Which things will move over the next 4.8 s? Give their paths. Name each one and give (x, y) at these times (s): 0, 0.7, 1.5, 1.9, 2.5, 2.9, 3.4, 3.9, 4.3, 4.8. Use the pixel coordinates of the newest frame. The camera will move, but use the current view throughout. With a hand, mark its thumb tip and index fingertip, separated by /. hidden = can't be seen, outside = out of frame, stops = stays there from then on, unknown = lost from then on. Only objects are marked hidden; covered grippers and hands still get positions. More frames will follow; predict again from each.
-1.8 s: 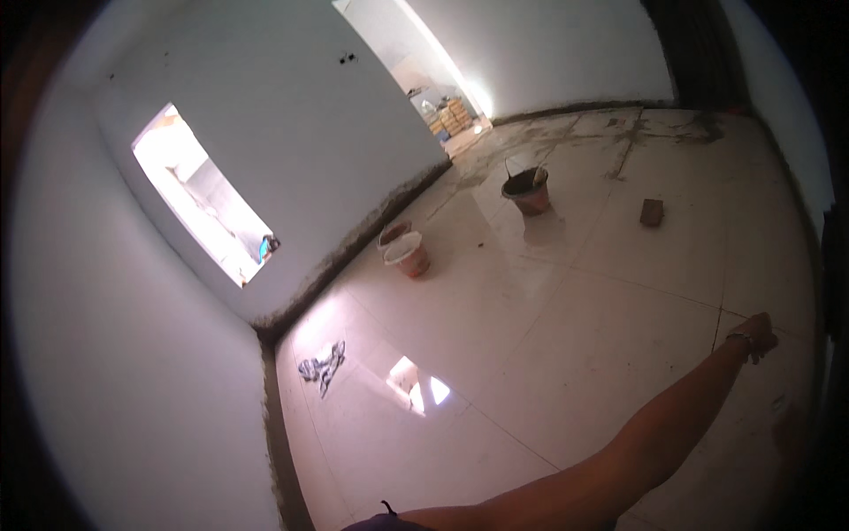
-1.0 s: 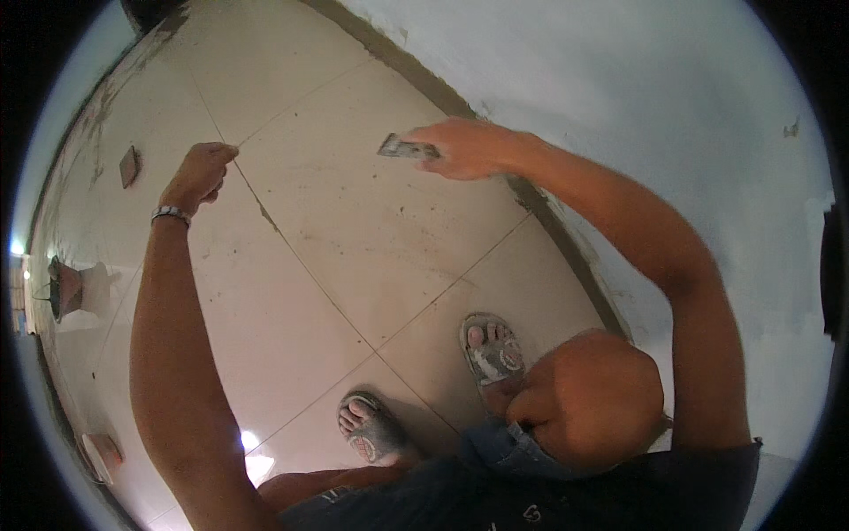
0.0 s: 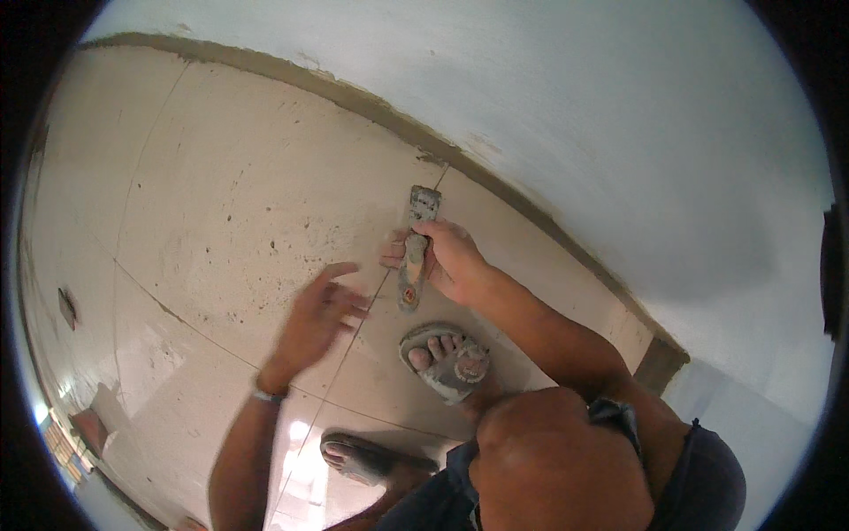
cement-stained putty knife: (417, 244) (414, 218) (408, 207) (409, 199) (416, 220) (418, 207) (424, 233) (465, 220) (466, 213) (465, 206)
left hand: (344, 289)/(348, 270) (424, 237)/(407, 221) (421, 219)/(403, 208) (421, 207)/(405, 196) (427, 231)/(410, 218) (430, 216)/(414, 204) (438, 261)/(418, 245) (414, 218)/(410, 185) (408, 188)/(388, 150) (404, 187)/(386, 150)
right hand: (416, 223)/(399, 230) (423, 185)/(402, 197) (423, 174)/(403, 183) (421, 170)/(403, 178) (423, 183)/(408, 194) (428, 177)/(411, 188) (432, 225)/(429, 232) (480, 249)/(467, 216) (483, 239)/(473, 214) (486, 228)/(477, 205)

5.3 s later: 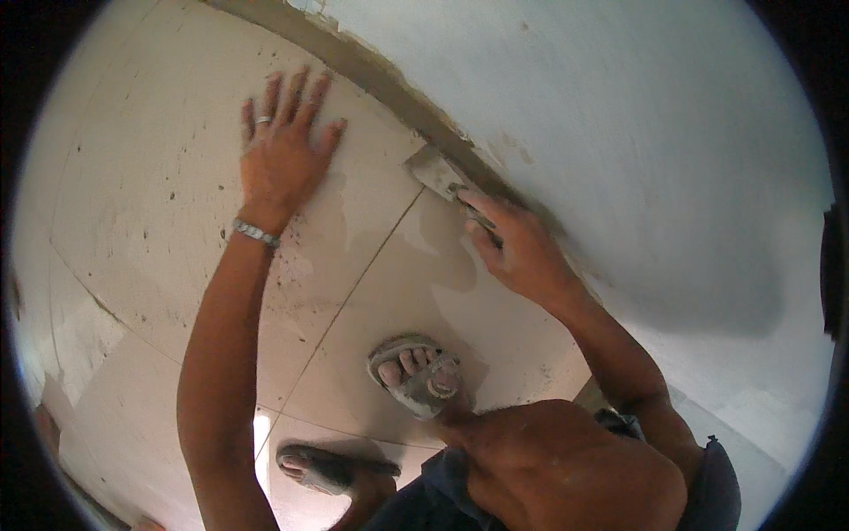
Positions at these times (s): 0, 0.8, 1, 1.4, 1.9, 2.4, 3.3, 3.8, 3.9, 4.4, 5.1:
cement-stained putty knife: (459, 195) (465, 195) (464, 193) (470, 199) (462, 193) (455, 187) (493, 255) (497, 247) (498, 228) (460, 216) (410, 203)
left hand: (332, 122)/(321, 75) (260, 115)/(242, 75) (269, 118)/(251, 78) (361, 157)/(352, 110) (378, 183)/(375, 137) (381, 191)/(378, 141) (426, 209)/(447, 176) (428, 209)/(438, 176) (394, 176)/(397, 137) (333, 163)/(322, 117) (372, 172)/(366, 123)
right hand: (478, 229)/(469, 198) (484, 225)/(475, 197) (488, 227)/(478, 200) (488, 230)/(479, 199) (480, 224)/(472, 196) (475, 219)/(469, 190) (505, 294)/(511, 262) (528, 288)/(517, 248) (517, 268)/(516, 230) (430, 210)/(445, 186) (403, 210)/(399, 166)

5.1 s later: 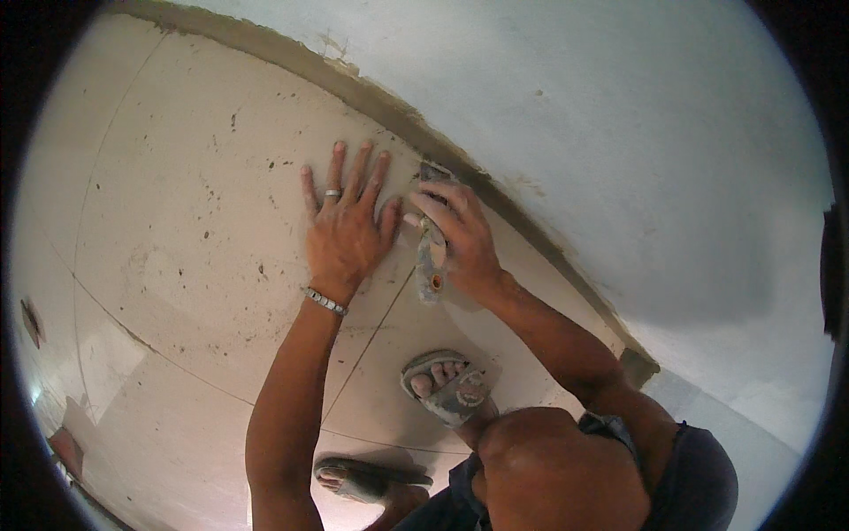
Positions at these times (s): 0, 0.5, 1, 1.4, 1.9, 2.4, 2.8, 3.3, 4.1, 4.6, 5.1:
cement-stained putty knife: (431, 228) (424, 241) (400, 216) (414, 223) (421, 231) (411, 235) (428, 233) (444, 254) (410, 221) (398, 194) (374, 210)
left hand: (393, 200)/(383, 154) (372, 209)/(365, 168) (344, 240)/(336, 198) (277, 171)/(264, 133) (353, 202)/(337, 154) (353, 202)/(337, 154) (351, 201)/(336, 154) (347, 198)/(335, 153) (351, 198)/(336, 152) (352, 197)/(337, 152) (347, 196)/(325, 151)
right hand: (424, 234)/(419, 195) (436, 232)/(423, 205) (418, 216)/(411, 186) (429, 217)/(420, 183) (428, 227)/(416, 179) (422, 225)/(413, 178) (433, 232)/(427, 182) (448, 248)/(448, 205) (416, 228)/(414, 176) (403, 208)/(404, 161) (392, 201)/(388, 152)

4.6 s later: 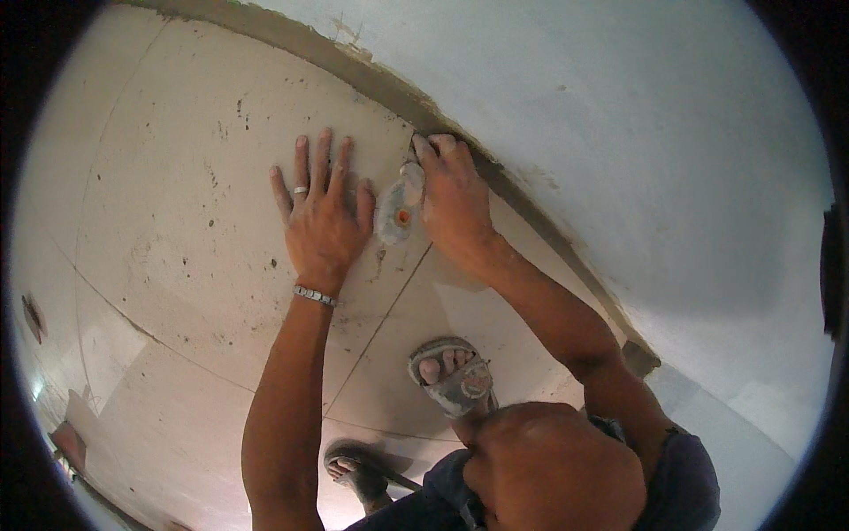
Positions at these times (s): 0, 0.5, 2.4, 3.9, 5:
cement-stained putty knife: (409, 183) (384, 199) (325, 135) (193, 155) hidden
left hand: (362, 186)/(347, 140) (357, 185)/(335, 139) (219, 184)/(182, 160) (227, 184)/(191, 165) unknown
right hand: (414, 198)/(415, 150) (402, 190)/(400, 141) (346, 130)/(323, 82) (214, 134)/(196, 104) (281, 184)/(273, 173)

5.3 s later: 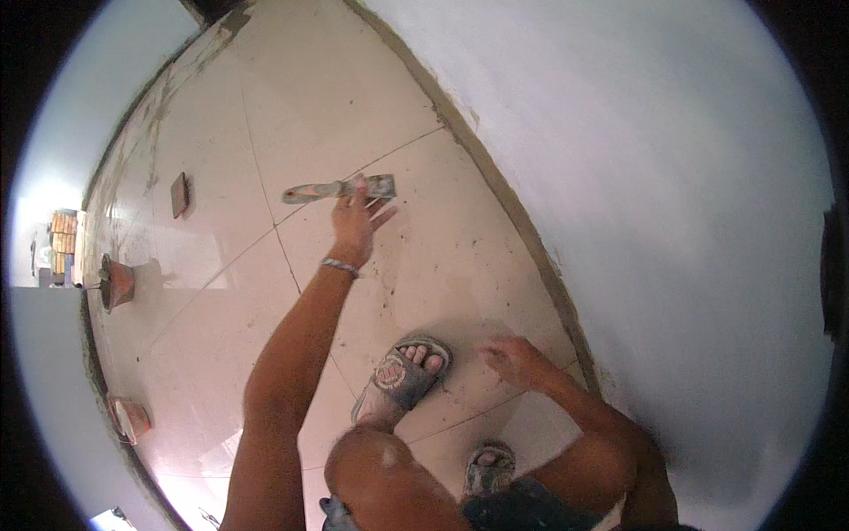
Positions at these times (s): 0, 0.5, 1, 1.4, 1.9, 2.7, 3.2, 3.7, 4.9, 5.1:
cement-stained putty knife: (342, 190) (388, 128) (392, 125) (395, 125) (400, 121) (403, 122) (408, 129) (404, 128) (552, 424) (570, 457)
left hand: (360, 183)/(362, 178) (423, 133)/(412, 141) (426, 130)/(412, 136) (430, 129)/(416, 139) (432, 128)/(418, 139) (435, 130)/(420, 142) (439, 141)/(422, 150) (434, 140)/(421, 146) (545, 378)/(558, 345) (534, 408)/(558, 396)
right hand: (485, 358)/(482, 353) (566, 476)/(552, 467) (566, 457)/(558, 456) (487, 318)/(485, 292) (484, 313)/(482, 293) (483, 315)/(482, 294) (482, 314)/(482, 292) (482, 316)/(482, 295) (540, 435)/(548, 432) (558, 465)/(570, 456)

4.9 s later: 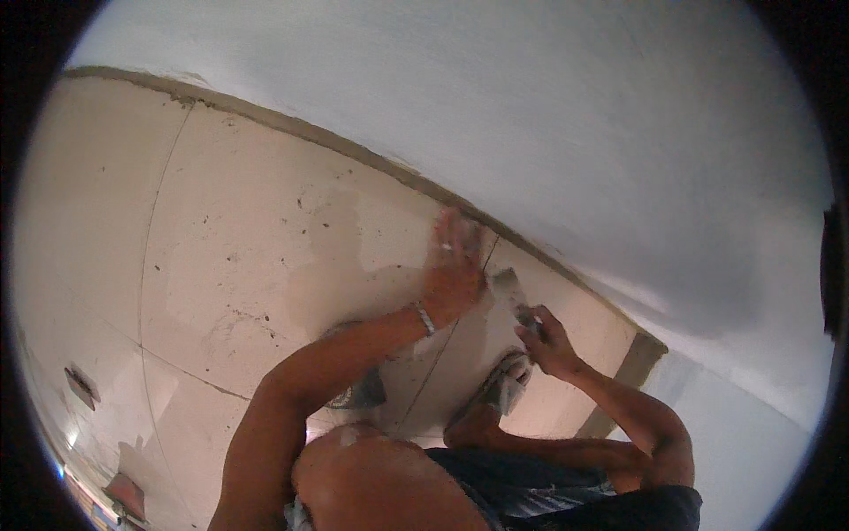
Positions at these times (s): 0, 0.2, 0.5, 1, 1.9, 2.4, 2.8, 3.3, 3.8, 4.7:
cement-stained putty knife: (521, 311) (560, 328) (522, 290) (426, 284) (451, 261) (456, 261) (477, 277) (438, 270) (445, 260) (427, 258)
left hand: (482, 271)/(473, 231) (492, 304)/(508, 279) (345, 221)/(351, 185) (431, 254)/(427, 262) (457, 221)/(451, 241) (464, 222)/(456, 243) (440, 240)/(447, 227) (388, 214)/(354, 170) (387, 213)/(359, 168) (396, 215)/(370, 169)
right hand: (517, 330)/(522, 319) (554, 343)/(559, 327) (520, 316)/(527, 277) (434, 280)/(427, 279) (468, 246)/(456, 249) (478, 246)/(465, 249) (492, 260)/(478, 261) (446, 251)/(430, 256) (443, 243)/(429, 252) (435, 237)/(421, 241)

